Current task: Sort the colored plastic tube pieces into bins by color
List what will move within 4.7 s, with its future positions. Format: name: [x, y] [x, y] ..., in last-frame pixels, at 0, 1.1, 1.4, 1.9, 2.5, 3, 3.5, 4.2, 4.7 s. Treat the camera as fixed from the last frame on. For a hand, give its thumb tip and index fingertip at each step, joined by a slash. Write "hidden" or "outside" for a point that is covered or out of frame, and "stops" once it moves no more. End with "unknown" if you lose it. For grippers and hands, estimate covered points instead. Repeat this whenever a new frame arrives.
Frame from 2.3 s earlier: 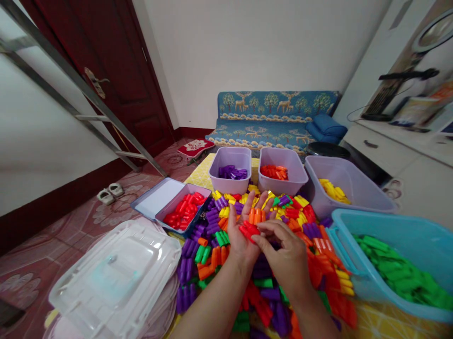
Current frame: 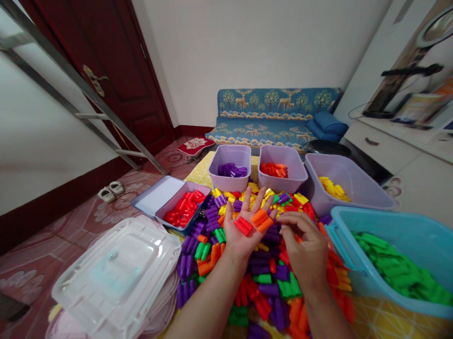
red tube piece: [243, 226] [258, 235] [262, 237] [267, 220] hidden hidden hidden hidden hidden
purple tube piece: hidden hidden hidden hidden hidden [248, 223] [242, 219] [230, 174] hidden
left hand: [232, 198]/[251, 186] [254, 203]/[257, 202] [253, 216]/[258, 210] [270, 224]/[272, 218] [213, 192]/[217, 187] [246, 231]/[254, 221] [243, 226]/[247, 221] [241, 198]/[230, 177] [251, 223]/[254, 207]
right hand: [285, 225]/[279, 224] [261, 235]/[260, 223] [262, 240]/[255, 236] [272, 221]/[271, 218] [279, 221]/[278, 212] [271, 231]/[262, 223] [271, 227]/[267, 221] [269, 241]/[264, 233] [272, 225]/[271, 208]

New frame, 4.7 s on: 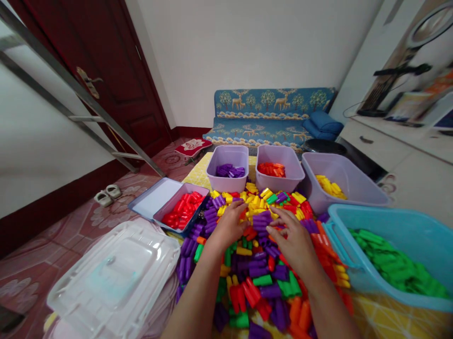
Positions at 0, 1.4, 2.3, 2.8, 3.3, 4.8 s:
purple tube piece: [262, 221] [262, 220] [271, 223] [270, 223] [270, 224] hidden
left hand: [250, 224]/[252, 207] [268, 225]/[261, 233] [230, 209]/[226, 195] [231, 216]/[238, 205] [251, 215]/[250, 213] [240, 215]/[246, 200]
right hand: [270, 225]/[269, 207] [262, 230]/[260, 211] [265, 228]/[267, 224] [263, 229]/[265, 225] [263, 229]/[265, 225] [271, 223]/[274, 216]

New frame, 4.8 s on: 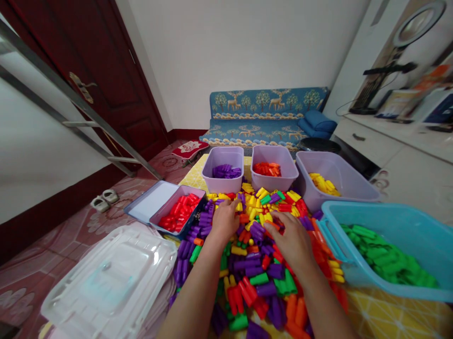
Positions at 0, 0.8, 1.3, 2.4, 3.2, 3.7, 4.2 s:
yellow tube pieces: [265, 218] [258, 218] [255, 219] hidden hidden hidden hidden
left hand: [236, 216]/[242, 201] [252, 221]/[251, 218] [254, 224]/[256, 218] [252, 220]/[249, 220] [251, 222]/[253, 214] [258, 223]/[260, 220] [250, 226]/[250, 221]
right hand: [266, 222]/[269, 215] [272, 219]/[269, 213] [263, 225]/[259, 220] [289, 213]/[290, 202] [258, 232]/[255, 210] [265, 220]/[265, 216] [268, 223]/[265, 218]

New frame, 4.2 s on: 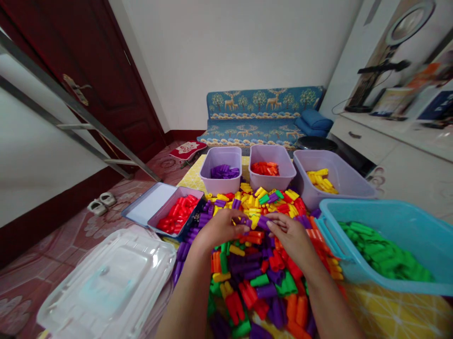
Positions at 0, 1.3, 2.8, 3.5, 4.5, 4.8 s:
yellow tube piece: hidden [250, 221] [257, 219] [262, 220] hidden hidden
left hand: [248, 225]/[249, 220] [246, 225]/[250, 213] [260, 229]/[259, 212] [259, 230]/[259, 214] [250, 216]/[252, 212] [243, 216]/[242, 209]
right hand: [267, 222]/[264, 218] [263, 228]/[252, 214] [258, 227]/[258, 212] [264, 226]/[262, 224] [309, 205]/[314, 191] [276, 224]/[274, 215]

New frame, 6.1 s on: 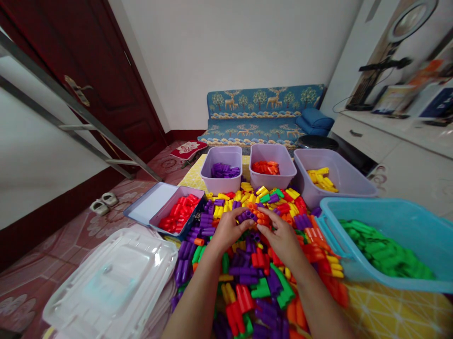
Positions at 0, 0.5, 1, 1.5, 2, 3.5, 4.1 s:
orange tube piece: [262, 218] [272, 214] hidden hidden hidden hidden hidden
purple tube piece: hidden hidden hidden hidden [248, 219] [237, 216] [239, 218]
right hand: [260, 223]/[258, 208] [271, 214]/[270, 207] [275, 255]/[266, 249] [273, 216]/[277, 200] [258, 232]/[256, 208] [270, 216]/[266, 207] [265, 218]/[262, 210]

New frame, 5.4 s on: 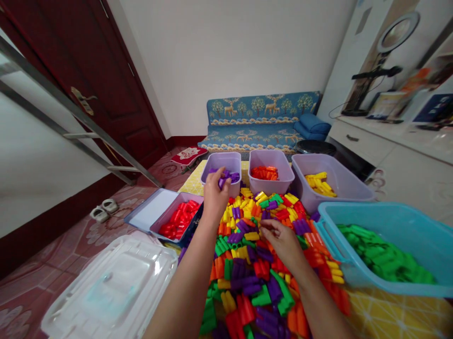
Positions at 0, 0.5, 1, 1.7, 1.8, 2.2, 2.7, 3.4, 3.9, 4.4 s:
purple tube piece: hidden [257, 222] [267, 219] [259, 222] [254, 222] [223, 175] hidden hidden hidden hidden
left hand: [230, 179]/[226, 168] [235, 208]/[250, 202] [244, 214]/[248, 212] [257, 228]/[262, 217] [252, 226]/[257, 216] [224, 180]/[222, 161] [237, 241]/[237, 220] [241, 245]/[244, 219] [227, 273]/[225, 241] [212, 313]/[205, 277]
right hand: [261, 227]/[259, 223] [259, 227]/[262, 210] [269, 222]/[269, 216] [267, 226]/[266, 216] [268, 226]/[266, 216] [268, 224]/[265, 219] [286, 255]/[275, 229] [258, 236]/[261, 218] [306, 294]/[307, 259] [328, 309]/[338, 281]

